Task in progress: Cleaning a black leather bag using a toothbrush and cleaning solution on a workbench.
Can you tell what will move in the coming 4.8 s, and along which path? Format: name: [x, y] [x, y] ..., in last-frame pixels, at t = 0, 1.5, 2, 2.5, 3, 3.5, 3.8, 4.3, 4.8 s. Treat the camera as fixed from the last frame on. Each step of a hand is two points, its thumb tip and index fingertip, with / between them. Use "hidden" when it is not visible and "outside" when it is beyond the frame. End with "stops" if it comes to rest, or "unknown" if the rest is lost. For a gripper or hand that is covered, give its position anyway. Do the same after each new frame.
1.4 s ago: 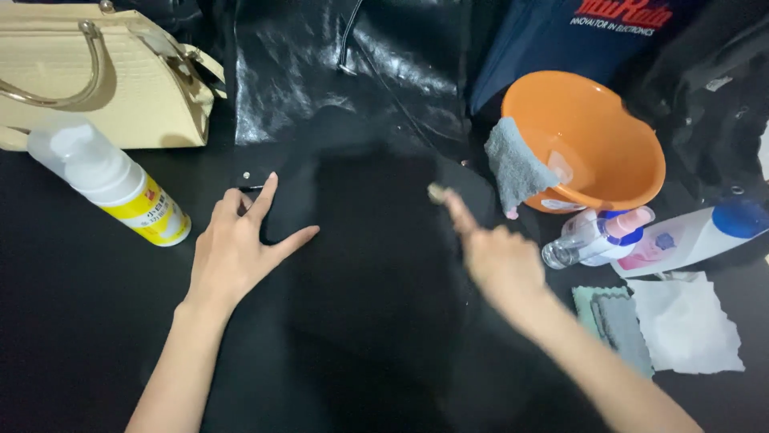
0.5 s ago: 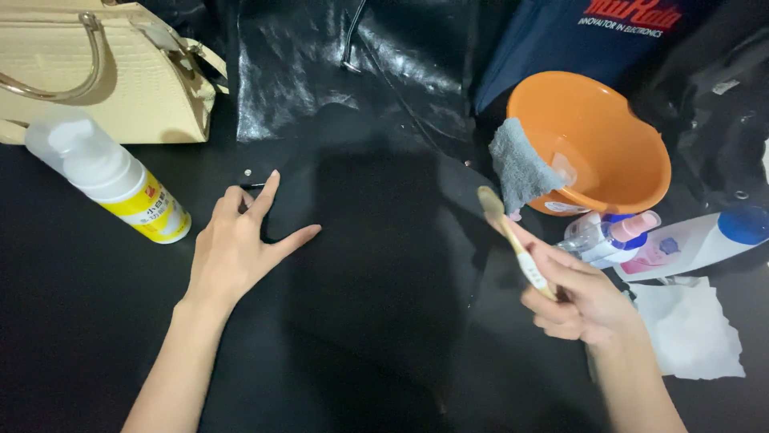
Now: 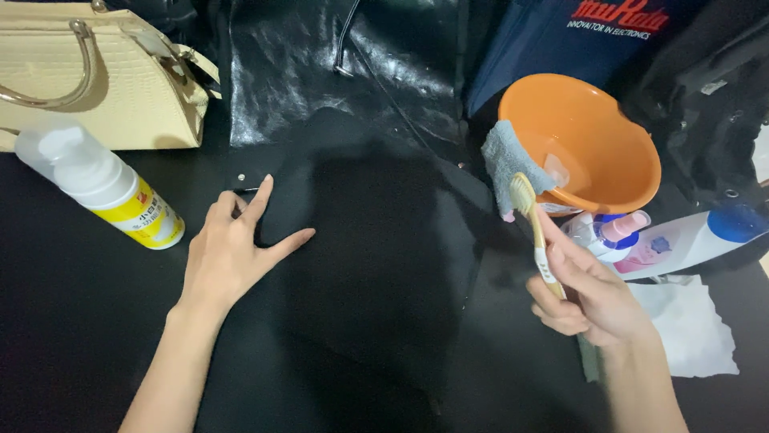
wooden toothbrush: [538, 238] [461, 202] [472, 191] [445, 235] [468, 236] [426, 319] [424, 321] [441, 300] [419, 357]
right hand: [554, 258]/[525, 202] [464, 218]/[437, 181] [482, 210]/[463, 176] [462, 262]/[446, 249] [480, 258]/[459, 224] [466, 347]/[424, 322] [465, 353]/[424, 320] [486, 326]/[447, 306] [459, 379]/[418, 344]

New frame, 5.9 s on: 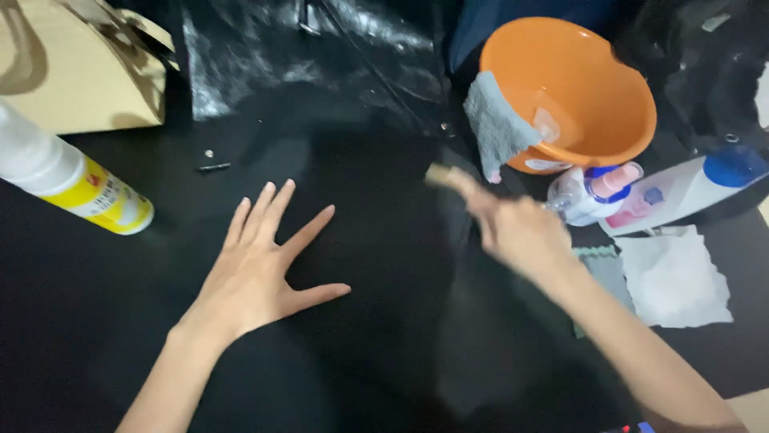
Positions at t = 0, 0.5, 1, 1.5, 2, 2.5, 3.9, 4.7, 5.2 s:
wooden toothbrush: [463, 188] [438, 206] [458, 195] [469, 177] [467, 180] [476, 176] [435, 249] [414, 332] [421, 339]
left hand: [341, 294]/[333, 209] [343, 294]/[332, 208] [345, 292]/[331, 208] [345, 290]/[331, 207] [341, 292]/[330, 207] [342, 288]/[330, 203] [335, 264]/[323, 181] stops
right hand: [476, 206]/[447, 167] [476, 248]/[440, 193] [490, 237]/[459, 175] [497, 210]/[467, 162] [493, 210]/[468, 166] [506, 218]/[476, 162] [468, 291]/[437, 236] [454, 373]/[416, 320] [460, 383]/[429, 332]

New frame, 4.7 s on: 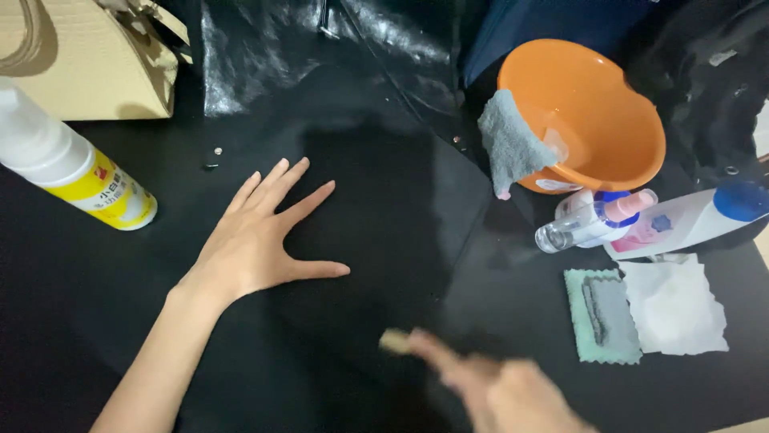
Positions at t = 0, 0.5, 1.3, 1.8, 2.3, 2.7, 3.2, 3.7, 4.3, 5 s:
wooden toothbrush: [418, 348] [423, 354] [461, 275] [470, 255] [471, 216] [481, 185] [469, 192] [448, 218] [479, 206] [466, 284]
right hand: [457, 392]/[421, 335] [461, 401]/[432, 348] [487, 319]/[464, 263] [509, 308]/[477, 249] [503, 267]/[477, 201] [505, 225]/[485, 169] [496, 224]/[469, 175] [487, 260]/[441, 203] [501, 254]/[485, 192] [503, 346]/[470, 278]

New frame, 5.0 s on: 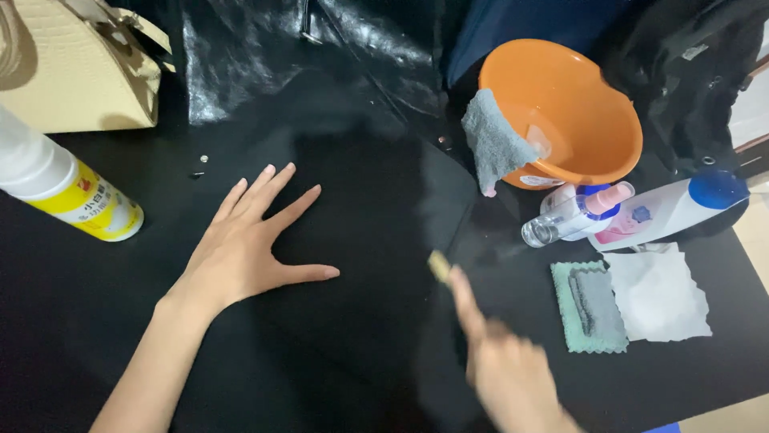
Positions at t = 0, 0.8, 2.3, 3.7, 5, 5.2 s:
wooden toothbrush: [454, 283] [468, 248] [420, 295] [513, 281] [594, 160] [458, 226]
matte black bag: [320, 259] [321, 258] [319, 257] [313, 254] [310, 200] [308, 192]
left hand: [331, 276]/[319, 190] [330, 276]/[321, 190] [332, 276]/[317, 190] outside/[352, 408] [302, 319]/[311, 297] [291, 297]/[288, 275]
right hand: [493, 343]/[458, 277] [482, 283]/[474, 233] [455, 348]/[425, 283] [514, 309]/[509, 255] [583, 213]/[587, 154] [468, 280]/[473, 212]

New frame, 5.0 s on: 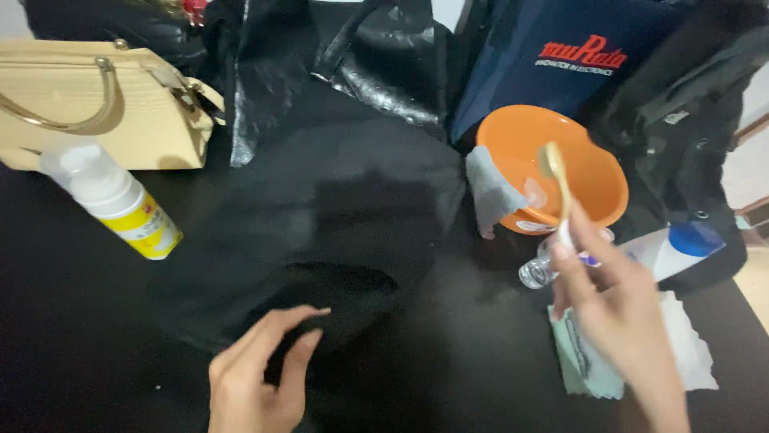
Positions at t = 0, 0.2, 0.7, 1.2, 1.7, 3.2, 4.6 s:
wooden toothbrush: [565, 204] [450, 257] [376, 346] [407, 307] [331, 226] [541, 172] [506, 195]
matte black bag: [324, 229] [324, 223] [325, 230] [333, 225] [289, 221] [295, 205] [303, 216]
left hand: [310, 330]/[319, 312] [302, 312]/[301, 292] [308, 318]/[310, 306] [274, 326]/[280, 313] [79, 289]/[96, 274] [62, 240]/[77, 236] [103, 238]/[108, 232]
right hand: [557, 249]/[560, 200] [459, 306]/[463, 246] [434, 348]/[445, 305] [427, 347]/[413, 289] [370, 280]/[348, 208] [531, 196]/[548, 153] [499, 232]/[520, 182]

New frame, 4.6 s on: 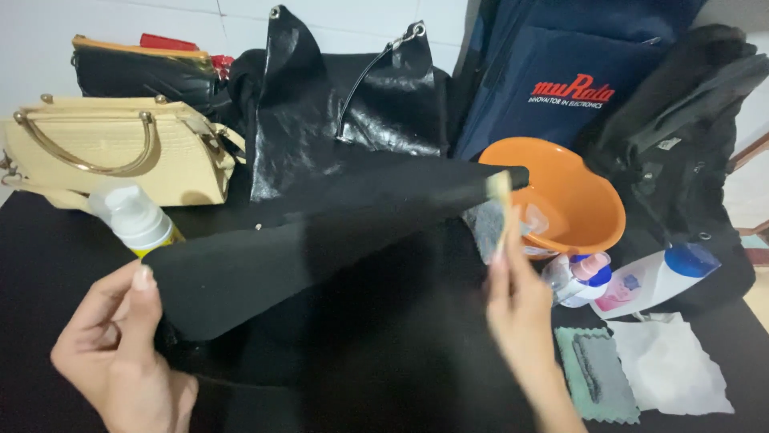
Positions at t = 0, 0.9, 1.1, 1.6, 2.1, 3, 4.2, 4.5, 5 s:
wooden toothbrush: [505, 224] [461, 174] [451, 183] [478, 183] [469, 174] [398, 171] [346, 87] outside [581, 91]
matte black bag: [318, 247] [344, 221] [361, 219] [367, 205] [365, 197] [354, 198] [330, 219] [390, 64] [371, 144]
left hand: [147, 271]/[150, 265] [266, 245]/[223, 234] [296, 230]/[265, 218] [304, 190]/[269, 199] [305, 180]/[264, 181] [309, 176]/[282, 171] [318, 202]/[260, 117] [206, 185]/[203, 117] [242, 205]/[272, 125]
right hand: [500, 258]/[517, 211] [454, 201]/[481, 156] [451, 232]/[469, 166] [473, 212]/[490, 167] [472, 214]/[470, 160] [392, 218]/[418, 155] [341, 145]/[337, 119] outside [530, 127]/[559, 69]

